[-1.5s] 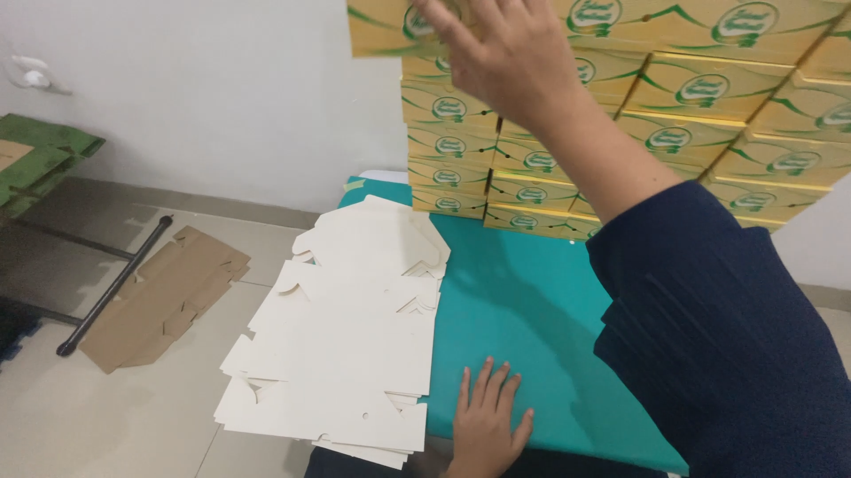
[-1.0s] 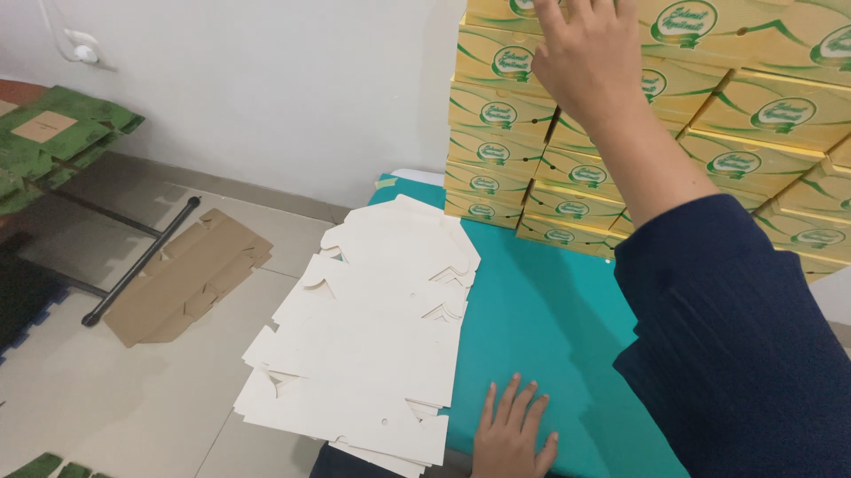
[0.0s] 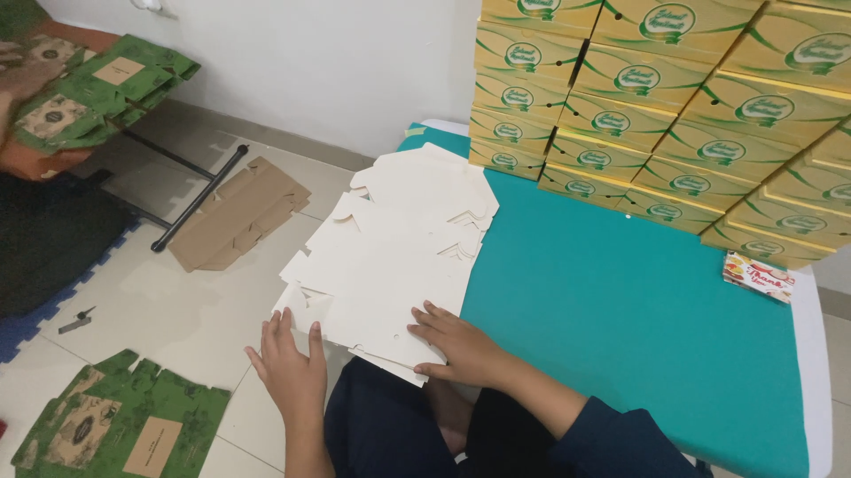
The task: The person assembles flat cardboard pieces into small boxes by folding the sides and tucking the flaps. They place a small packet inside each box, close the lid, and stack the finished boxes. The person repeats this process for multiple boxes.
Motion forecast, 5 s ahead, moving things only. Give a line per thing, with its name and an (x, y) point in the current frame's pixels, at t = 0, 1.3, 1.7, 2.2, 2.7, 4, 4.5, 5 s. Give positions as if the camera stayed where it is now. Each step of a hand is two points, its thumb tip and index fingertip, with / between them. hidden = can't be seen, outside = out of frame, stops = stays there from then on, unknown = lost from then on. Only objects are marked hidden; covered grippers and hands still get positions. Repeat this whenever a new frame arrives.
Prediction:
white and yellow cardboard box blank: (392, 259) (397, 244) (398, 244) (423, 263) (618, 326) (633, 318) (639, 319) (628, 318)
left hand: (313, 327)/(286, 312) (301, 304)/(322, 297) (353, 312)/(332, 291) (325, 317)/(262, 313) (462, 374)/(446, 352) (603, 458)/(619, 390) (597, 461)/(621, 394) (565, 445)/(577, 378)
right hand: (416, 373)/(408, 328) (401, 354)/(402, 307) (381, 345)/(387, 292) (467, 322)/(435, 292) (638, 436)/(617, 410) (630, 406)/(643, 382) (638, 414)/(677, 385) (630, 423)/(643, 391)

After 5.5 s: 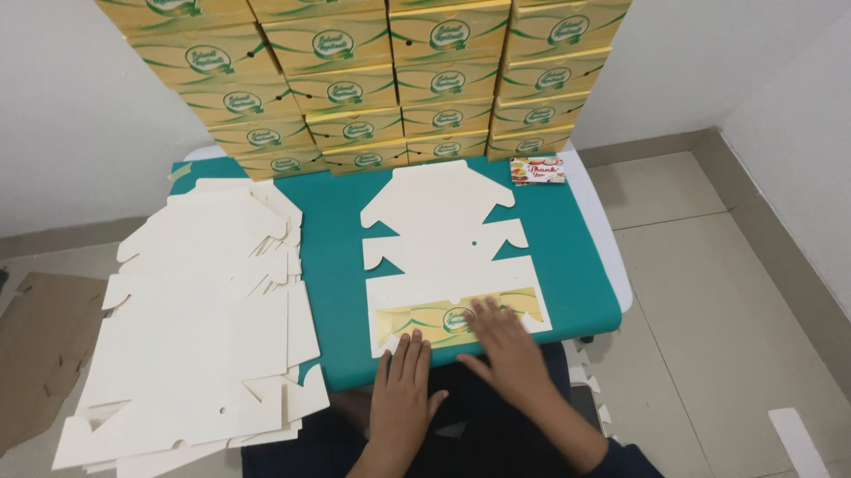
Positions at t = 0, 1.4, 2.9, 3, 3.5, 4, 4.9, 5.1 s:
left hand: (446, 393)/(427, 341) (473, 356)/(436, 300) (413, 330)/(365, 291) (406, 330)/(377, 302) (396, 308)/(374, 287) (469, 384)/(444, 332) stops
right hand: (459, 357)/(460, 317) (475, 245)/(466, 237) (520, 313)/(546, 270) (528, 312)/(552, 271) (535, 324)/(546, 298) (473, 327)/(472, 314) (519, 316)/(515, 319) (519, 316)/(515, 317)

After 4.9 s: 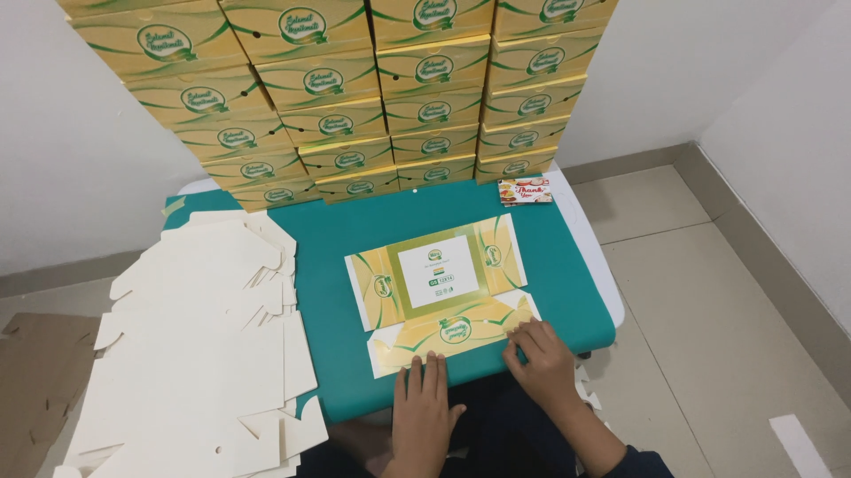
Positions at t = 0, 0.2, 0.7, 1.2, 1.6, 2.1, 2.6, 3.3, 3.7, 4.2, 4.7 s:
white and yellow cardboard box blank: (441, 289) (441, 290) (441, 289) (443, 290) (444, 286) (515, 271) (469, 302) (469, 300) (468, 297) (466, 287) (467, 288)
left hand: (464, 409)/(442, 355) (464, 409)/(442, 356) (465, 409)/(442, 356) (465, 414)/(444, 357) (472, 417)/(446, 359) (412, 381)/(392, 344) (364, 380)/(377, 367) (383, 386)/(377, 353) (398, 383)/(385, 348) (392, 388)/(397, 348) (393, 389)/(399, 348)
right hand: (514, 336)/(511, 340) (514, 337)/(511, 338) (513, 344)/(510, 337) (492, 343)/(488, 340) (512, 266)/(508, 263) (524, 352)/(500, 326) (465, 384)/(451, 346) (406, 375)/(388, 356) (404, 388)/(390, 357) (436, 316)/(435, 293) (456, 345)/(450, 336)

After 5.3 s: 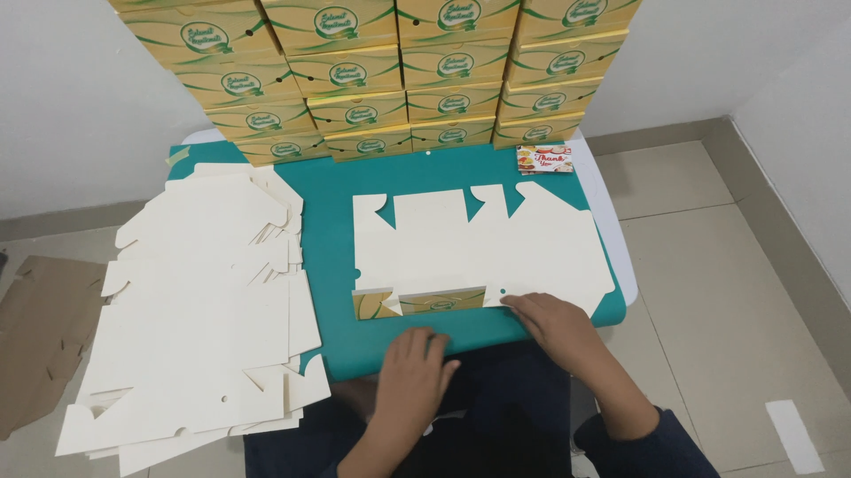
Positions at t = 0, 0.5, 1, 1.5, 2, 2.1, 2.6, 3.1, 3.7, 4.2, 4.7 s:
white and yellow cardboard box blank: (479, 252) (479, 253) (477, 255) (469, 251) (472, 253) (470, 252) (473, 253) (444, 278) (453, 264) stops
left hand: (458, 360)/(444, 336) (506, 347)/(491, 296) (511, 358)/(496, 295) (507, 356)/(494, 297) (505, 360)/(496, 298) (507, 359)/(496, 298) (503, 362)/(492, 302) (433, 347)/(412, 328) (415, 339)/(411, 333) (415, 379)/(426, 371) (417, 375)/(422, 371)
right hand: (516, 317)/(505, 298) (503, 295)/(500, 280) (509, 322)/(502, 302) (552, 283)/(565, 260) (582, 296)/(581, 287) (573, 300)/(569, 289) (619, 291)/(606, 267) (533, 379)/(532, 375) (464, 374)/(465, 373) (462, 374)/(459, 367) (492, 366)/(465, 347)

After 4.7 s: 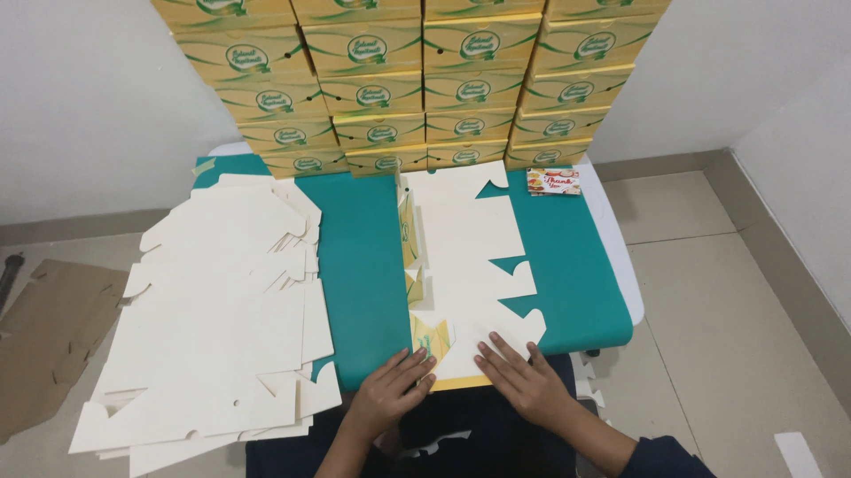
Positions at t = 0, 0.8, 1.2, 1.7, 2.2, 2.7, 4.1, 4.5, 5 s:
white and yellow cardboard box blank: (468, 272) (493, 324) (506, 309) (504, 306) (505, 308) (501, 299) (482, 286) stops
left hand: (428, 382)/(433, 378) (360, 354)/(340, 319) (395, 347)/(389, 325) (404, 369)/(398, 338) (440, 378)/(423, 335) (447, 385)/(427, 337) (471, 372)/(445, 324) (486, 381)/(479, 317) (490, 394)/(474, 317)
right hand: (502, 376)/(476, 356) (474, 414)/(461, 398) (426, 340)/(414, 331) (409, 355)/(400, 336) (451, 365)/(440, 342) (481, 315)/(487, 299) (518, 309)/(520, 292) (487, 339)/(485, 323) (482, 344)/(485, 327)

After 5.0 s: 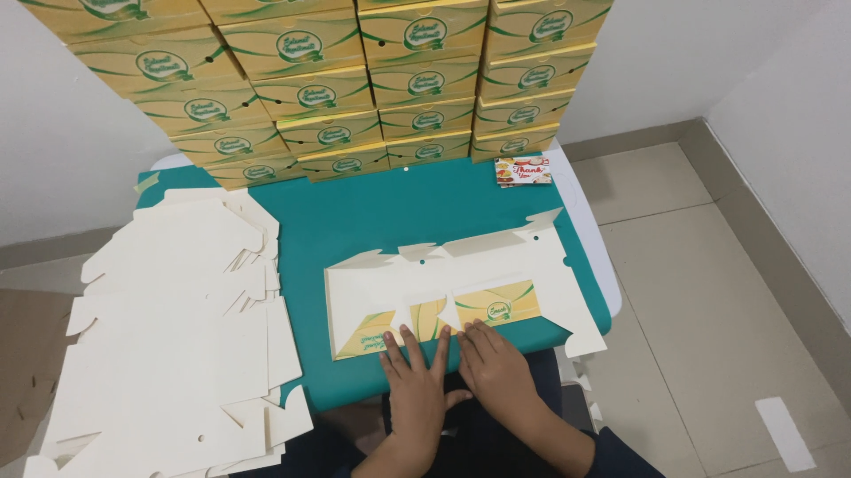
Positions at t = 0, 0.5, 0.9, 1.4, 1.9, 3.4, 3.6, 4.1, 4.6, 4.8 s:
white and yellow cardboard box blank: (452, 288) (453, 290) (449, 289) (448, 293) (450, 292) (424, 254) (422, 254) (421, 250) stops
left hand: (471, 399)/(447, 325) (470, 395)/(453, 326) (468, 397)/(453, 326) (465, 396)/(450, 328) (533, 411)/(529, 361) (473, 280)/(475, 272) stops
right hand: (457, 353)/(459, 335) (506, 327)/(503, 319) (468, 351)/(466, 328) (578, 363)/(570, 321) (565, 307)/(586, 270) (525, 281)/(528, 276) (504, 278)/(506, 261) (522, 266)/(511, 255) (508, 274)/(493, 263) (504, 278)/(493, 261)

